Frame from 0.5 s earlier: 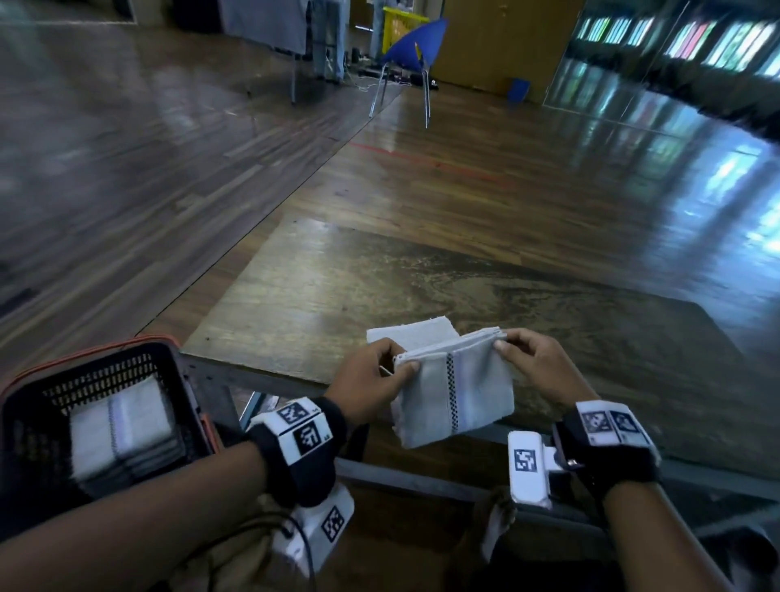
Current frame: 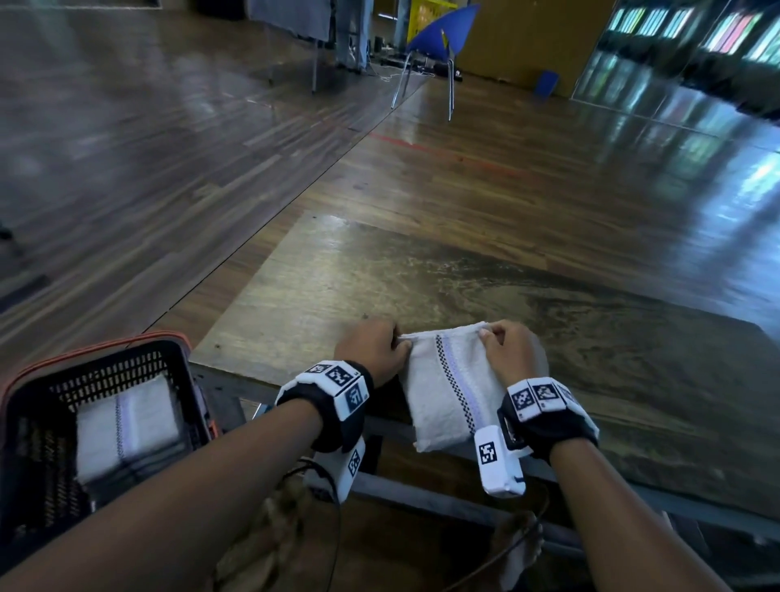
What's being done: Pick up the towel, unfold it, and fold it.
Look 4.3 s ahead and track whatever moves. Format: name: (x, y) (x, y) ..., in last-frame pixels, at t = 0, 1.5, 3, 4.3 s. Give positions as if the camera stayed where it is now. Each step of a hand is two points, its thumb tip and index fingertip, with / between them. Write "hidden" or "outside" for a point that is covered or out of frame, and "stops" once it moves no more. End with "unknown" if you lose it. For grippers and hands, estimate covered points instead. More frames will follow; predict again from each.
white towel with checkered stripe: (451, 386) (441, 400) (445, 393) (367, 426)
left hand: (411, 337)/(397, 342) (411, 336)/(414, 337) (411, 371)/(376, 383) (281, 452)/(281, 400)
right hand: (486, 326)/(484, 332) (495, 358)/(501, 361) (491, 383)/(509, 421) (472, 414)/(462, 359)

